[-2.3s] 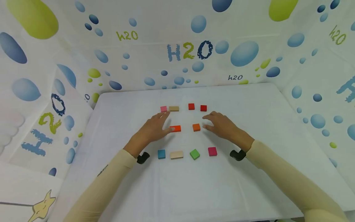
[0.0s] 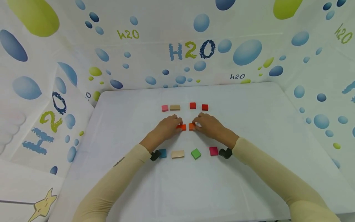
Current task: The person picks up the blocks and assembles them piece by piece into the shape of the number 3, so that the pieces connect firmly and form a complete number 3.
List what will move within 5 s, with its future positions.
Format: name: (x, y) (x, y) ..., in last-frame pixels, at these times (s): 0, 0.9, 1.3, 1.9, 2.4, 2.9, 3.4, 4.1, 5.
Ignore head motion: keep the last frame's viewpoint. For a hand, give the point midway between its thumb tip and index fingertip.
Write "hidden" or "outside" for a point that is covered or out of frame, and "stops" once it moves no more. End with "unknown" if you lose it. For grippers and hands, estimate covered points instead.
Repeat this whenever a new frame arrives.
red square block: (205, 107) (205, 107) (205, 107) (205, 107) (205, 107) (205, 107) (205, 108) (204, 109) (199, 115)
right hand: (189, 127) (187, 128) (187, 127) (187, 128) (187, 128) (192, 121) (203, 109) (202, 109) (197, 115)

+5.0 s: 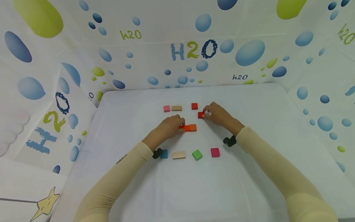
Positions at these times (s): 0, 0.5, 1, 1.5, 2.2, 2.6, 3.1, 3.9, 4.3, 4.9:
red square block: (201, 115) (198, 117) (196, 118) (195, 120) stops
right hand: (199, 115) (197, 116) (194, 118) (193, 120) (192, 120) (192, 120) (191, 121) (189, 121) (191, 119) (192, 116)

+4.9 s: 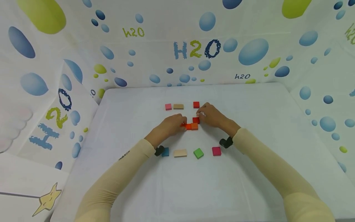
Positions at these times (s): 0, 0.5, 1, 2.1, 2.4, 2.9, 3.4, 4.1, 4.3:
red square block: (196, 105) (196, 105) (196, 105) (195, 112) stops
right hand: (193, 115) (194, 105) (193, 104) (192, 111) (191, 111) (191, 111) (191, 112) (187, 106) (183, 105)

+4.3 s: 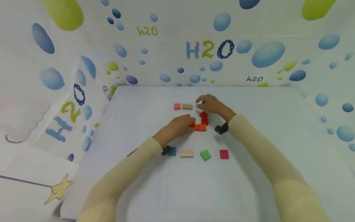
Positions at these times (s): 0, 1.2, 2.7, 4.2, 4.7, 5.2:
long plain wooden block: (187, 107) (188, 107) (193, 112) stops
right hand: (192, 105) (186, 106) (191, 112) (191, 112) (188, 108) (178, 104)

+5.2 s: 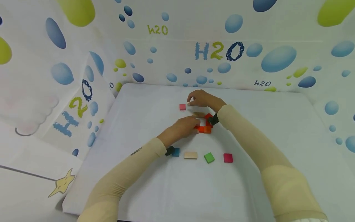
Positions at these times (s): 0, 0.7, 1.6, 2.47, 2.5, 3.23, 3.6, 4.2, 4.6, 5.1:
light pink square block: (183, 107) (182, 107) (184, 108) (189, 111) stops
right hand: (184, 104) (180, 105) (182, 107) (187, 110) (187, 110) (188, 112) (188, 112) (190, 110) stops

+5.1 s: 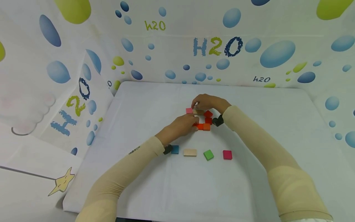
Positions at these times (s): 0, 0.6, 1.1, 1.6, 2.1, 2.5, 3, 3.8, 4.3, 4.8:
magenta square block: (227, 155) (227, 155) (227, 155) (227, 155) (227, 155) (227, 155) (227, 155) (227, 153) (223, 146) (219, 140)
right hand: (190, 108) (185, 109) (185, 110) (189, 108) (196, 107) (209, 114) (221, 138) (226, 155) (220, 148) (218, 141)

